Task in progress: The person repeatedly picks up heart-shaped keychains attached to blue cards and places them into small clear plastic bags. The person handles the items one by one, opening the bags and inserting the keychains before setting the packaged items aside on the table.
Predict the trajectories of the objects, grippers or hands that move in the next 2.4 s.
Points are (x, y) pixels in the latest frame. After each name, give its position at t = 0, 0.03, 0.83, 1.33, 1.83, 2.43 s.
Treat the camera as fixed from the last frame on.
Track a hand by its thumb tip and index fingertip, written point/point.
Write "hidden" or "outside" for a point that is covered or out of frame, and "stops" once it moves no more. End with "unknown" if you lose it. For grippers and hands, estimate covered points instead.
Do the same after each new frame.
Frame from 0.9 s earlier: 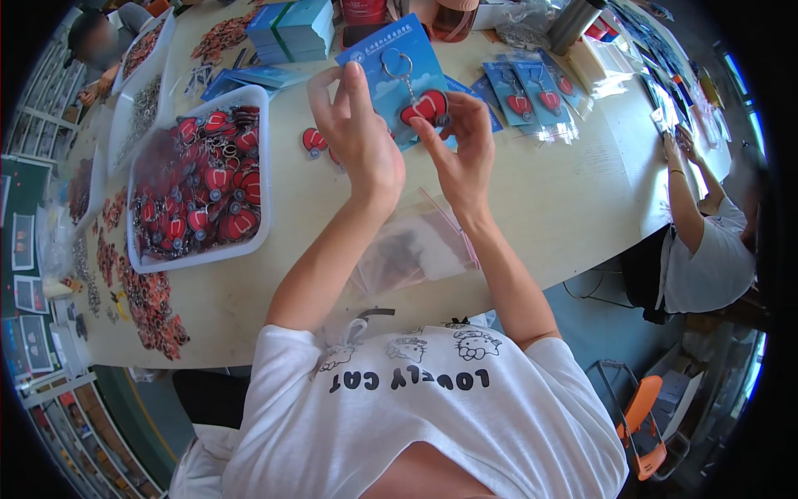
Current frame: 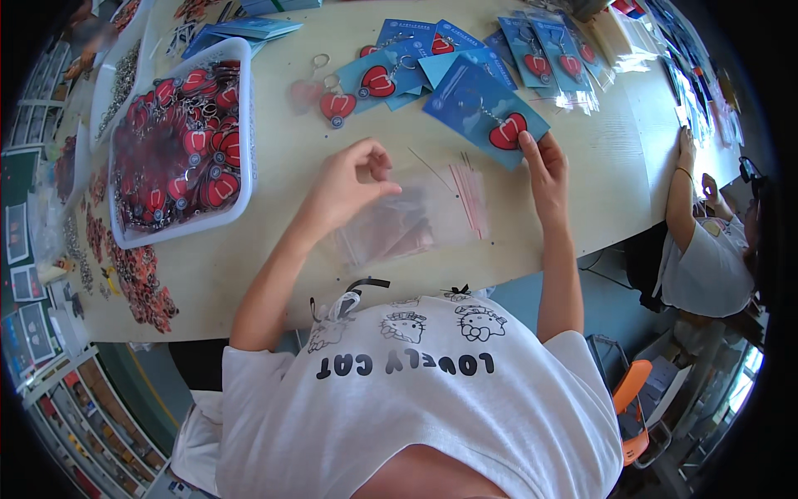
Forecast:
blue card with red heart keychain: (486, 112) (484, 116) (440, 177) (401, 195) (517, 95) (567, 54)
small clear plastic bag: (394, 210) (390, 207) (383, 207) (397, 198) (523, 96) (567, 60)
blue card with red heart keychain: (459, 66) (459, 66) (459, 66) (459, 66) (471, 62) (483, 59)
left hand: (399, 189)/(383, 177) (395, 187)/(380, 175) (418, 180)/(409, 166) (426, 175)/(419, 159) (495, 65)/(474, 47) (498, 43)/(497, 31)
right hand: (524, 130)/(513, 127) (524, 131)/(513, 130) (474, 159)/(485, 159) (449, 175)/(451, 168) (571, 117)/(565, 110) (532, 108)/(533, 98)

